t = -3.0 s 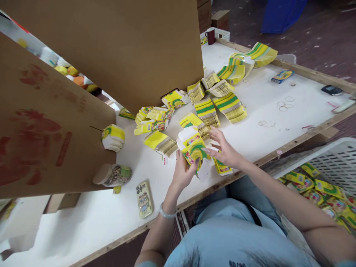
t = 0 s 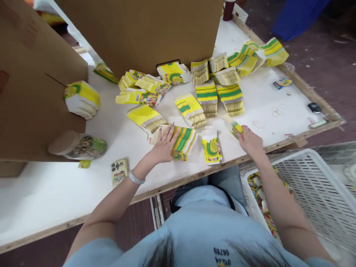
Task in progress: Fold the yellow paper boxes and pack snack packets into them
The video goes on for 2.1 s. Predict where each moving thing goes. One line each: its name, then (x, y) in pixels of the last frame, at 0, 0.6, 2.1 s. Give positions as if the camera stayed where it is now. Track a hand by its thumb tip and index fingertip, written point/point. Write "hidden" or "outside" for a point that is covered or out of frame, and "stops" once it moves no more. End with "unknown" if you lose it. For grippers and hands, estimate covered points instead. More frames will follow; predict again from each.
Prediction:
small bunch of flat yellow paper boxes: (235, 126) (210, 185) (212, 172)
left hand: (172, 153)/(178, 130) (213, 181)/(222, 171) (191, 174)/(201, 174)
right hand: (239, 135)/(241, 130) (214, 182)/(208, 177) (227, 149)/(223, 146)

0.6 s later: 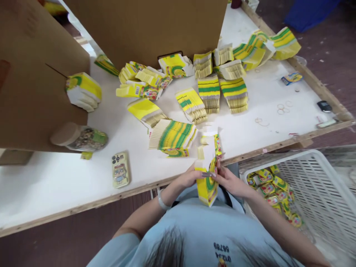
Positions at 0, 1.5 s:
small bunch of flat yellow paper boxes: (207, 182) (210, 168)
left hand: (210, 178)/(220, 168) (189, 169)/(200, 170)
right hand: (212, 178)/(206, 174) (227, 146)/(223, 143)

